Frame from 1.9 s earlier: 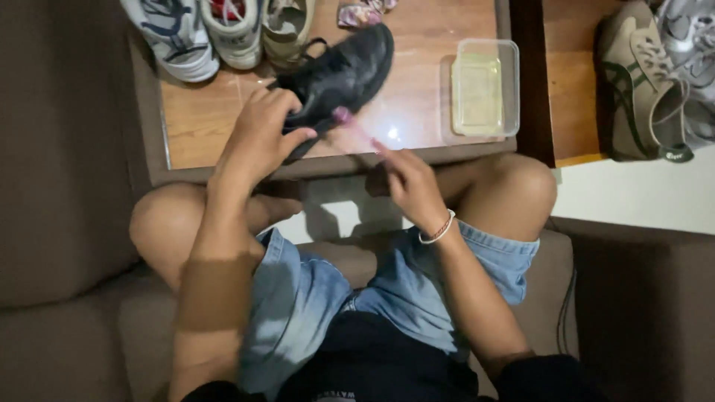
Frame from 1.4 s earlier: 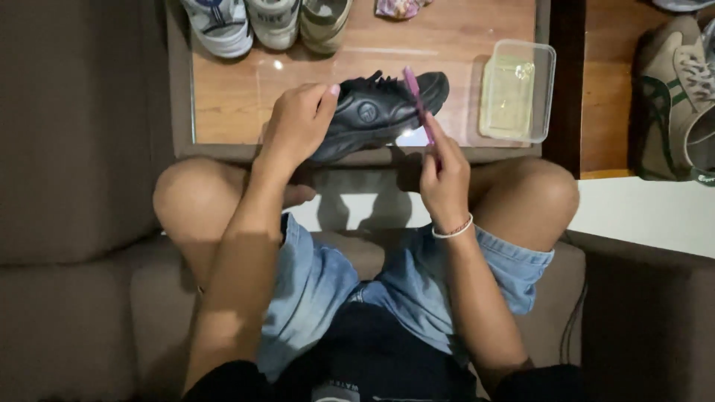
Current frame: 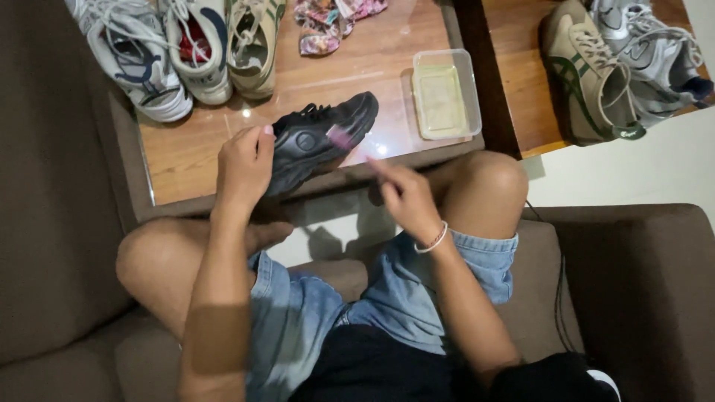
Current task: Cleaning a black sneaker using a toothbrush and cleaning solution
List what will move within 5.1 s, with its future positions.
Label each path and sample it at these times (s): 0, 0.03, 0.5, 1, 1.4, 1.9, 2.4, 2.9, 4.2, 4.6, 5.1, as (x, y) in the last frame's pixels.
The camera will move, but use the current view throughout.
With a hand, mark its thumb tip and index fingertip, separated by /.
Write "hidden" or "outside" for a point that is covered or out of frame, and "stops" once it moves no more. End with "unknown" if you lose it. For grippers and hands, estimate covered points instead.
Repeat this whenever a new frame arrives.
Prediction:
pink toothbrush: (362, 156) (376, 144) (353, 165) (350, 158) (338, 170) (346, 170) (380, 140) (367, 147) (316, 188) (339, 149) (326, 175)
left hand: (266, 126)/(271, 148) (267, 126)/(271, 147) (266, 128)/(272, 147) (269, 128)/(270, 148) (266, 127)/(267, 151) (267, 127)/(267, 149) (268, 125)/(271, 149) (268, 126)/(271, 147) (243, 115)/(268, 125) (240, 114)/(269, 125) (265, 122)/(273, 133)
right hand: (384, 183)/(368, 165) (390, 179)/(375, 158) (379, 192)/(358, 168) (370, 191)/(353, 170) (362, 196)/(338, 173) (371, 195)/(349, 173) (394, 177)/(381, 146) (384, 180)/(368, 153) (344, 210)/(316, 191) (365, 182)/(346, 155) (356, 200)/(331, 182)

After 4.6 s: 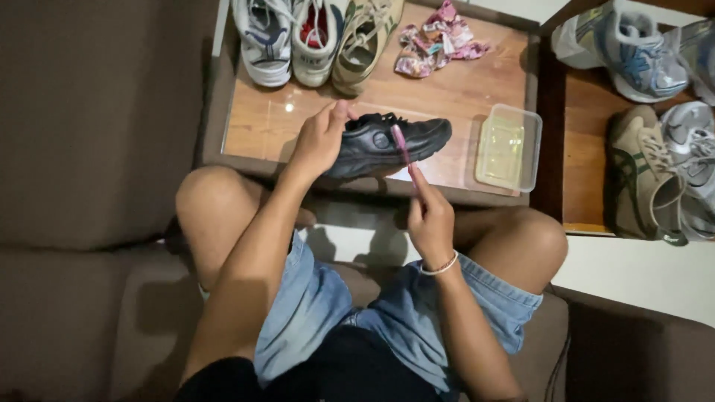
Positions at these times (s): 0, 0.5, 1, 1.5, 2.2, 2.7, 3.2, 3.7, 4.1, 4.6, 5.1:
pink toothbrush: (408, 160) (388, 178) (423, 180) (455, 161) (433, 172) (445, 166) (454, 164) (415, 183) (432, 173) (431, 171) (445, 165)
left hand: (342, 99)/(355, 117) (358, 113)/(356, 125) (355, 118)/(358, 125) stops
right hand: (418, 197)/(413, 167) (405, 210)/(391, 185) (434, 209)/(424, 183) (458, 200)/(458, 168) (440, 200)/(434, 177) (451, 194)/(451, 170) (457, 188)/(451, 180) (428, 198)/(423, 195) (436, 191)/(432, 184) (438, 191)/(432, 189) (449, 187)/(441, 187)

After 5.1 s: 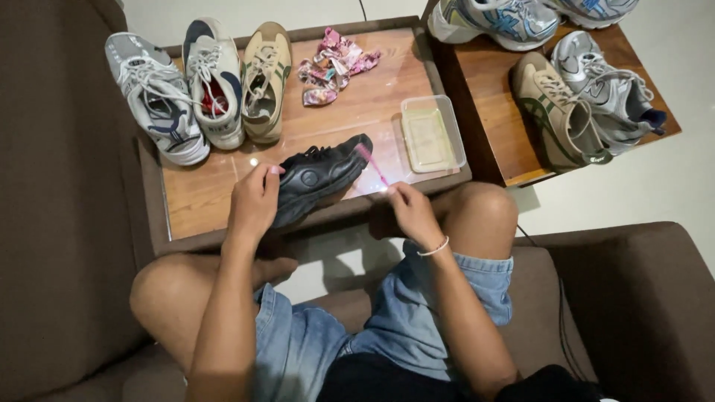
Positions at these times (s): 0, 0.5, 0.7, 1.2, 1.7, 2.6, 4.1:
pink toothbrush: (379, 172) (373, 177) (373, 175) (382, 181) (389, 168) (356, 185) (330, 213)
left hand: (272, 168)/(283, 170) (273, 167)/(283, 170) (274, 166)/(283, 169) (272, 166)/(282, 169) (272, 166)/(282, 169) (272, 165)/(282, 168) (278, 169)/(276, 191)
right hand: (390, 190)/(384, 192) (386, 194)/(385, 205) (386, 193)/(385, 208) (407, 185)/(395, 207) (406, 190)/(396, 205) (375, 201)/(366, 192) (346, 220)/(337, 218)

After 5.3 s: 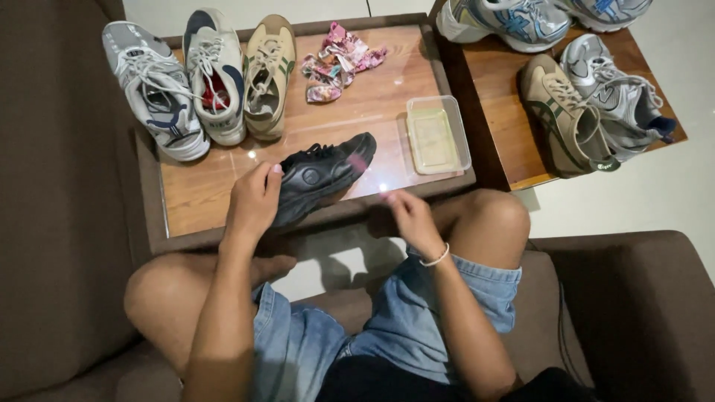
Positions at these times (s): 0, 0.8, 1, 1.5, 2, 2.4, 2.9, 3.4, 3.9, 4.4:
pink toothbrush: (375, 183) (440, 154) (441, 161) (376, 179) (362, 194) (346, 196) (315, 210) (314, 210) (325, 191) (338, 193)
left hand: (277, 165)/(281, 181) (277, 167)/(281, 174) (274, 167)/(281, 177) (275, 167)/(280, 175) (276, 168)/(281, 181) (276, 166)/(276, 181) (256, 157)/(279, 162) (253, 157)/(280, 162) (249, 157)/(279, 162) (268, 164)/(282, 163)
right hand: (389, 194)/(380, 195) (444, 181)/(445, 156) (442, 189)/(442, 166) (387, 201)/(379, 183) (378, 216)/(365, 200) (363, 216)/(351, 207) (339, 234)/(318, 215) (338, 231)/(313, 214) (351, 218)/(330, 196) (357, 218)/(340, 197)

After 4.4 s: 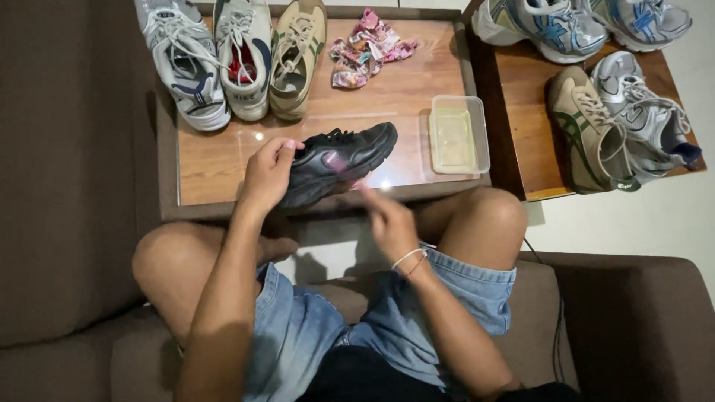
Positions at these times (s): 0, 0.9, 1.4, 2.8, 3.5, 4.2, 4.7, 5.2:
pink toothbrush: (355, 181) (395, 167) (374, 186) (367, 190) (379, 169) (353, 195) (366, 183) (372, 181)
left hand: (289, 143)/(302, 144) (285, 149)/(300, 144) (285, 151)/(301, 146) (285, 154)/(302, 147) (285, 152)/(300, 145) (287, 154)/(301, 146) (312, 161)/(314, 158) (315, 177)/(314, 158)
right hand: (371, 209)/(357, 185) (407, 197)/(400, 175) (389, 206)/(379, 185) (382, 212)/(370, 190) (394, 200)/(386, 175) (372, 218)/(358, 198) (383, 209)/(370, 188) (385, 207)/(374, 185)

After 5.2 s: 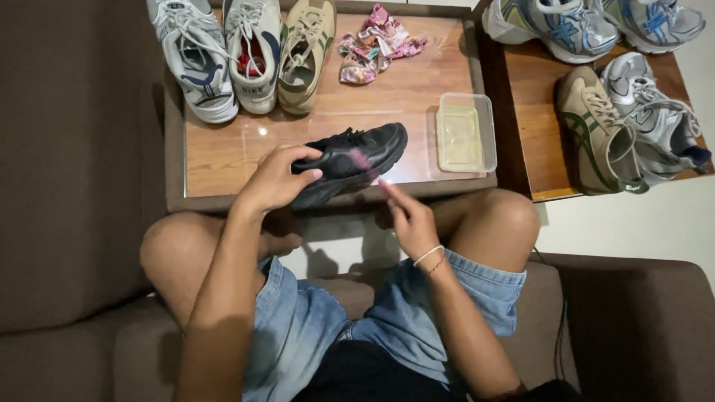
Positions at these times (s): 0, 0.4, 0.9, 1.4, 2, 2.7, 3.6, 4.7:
pink toothbrush: (378, 178) (369, 186) (380, 174) (364, 193) (382, 175) (475, 161) (412, 157) (384, 176)
left hand: (321, 172)/(321, 153) (321, 175)/(321, 156) (320, 173)/(321, 155) (321, 176)/(323, 159) (318, 175)/(319, 158) (325, 193)/(317, 170) (318, 205)/(314, 194) (298, 143)/(306, 165)
right hand: (390, 204)/(380, 181) (386, 210)/(373, 188) (394, 199)/(383, 177) (384, 213)/(369, 193) (396, 202)/(385, 179) (472, 190)/(479, 164) (423, 194)/(416, 164) (398, 204)/(386, 182)

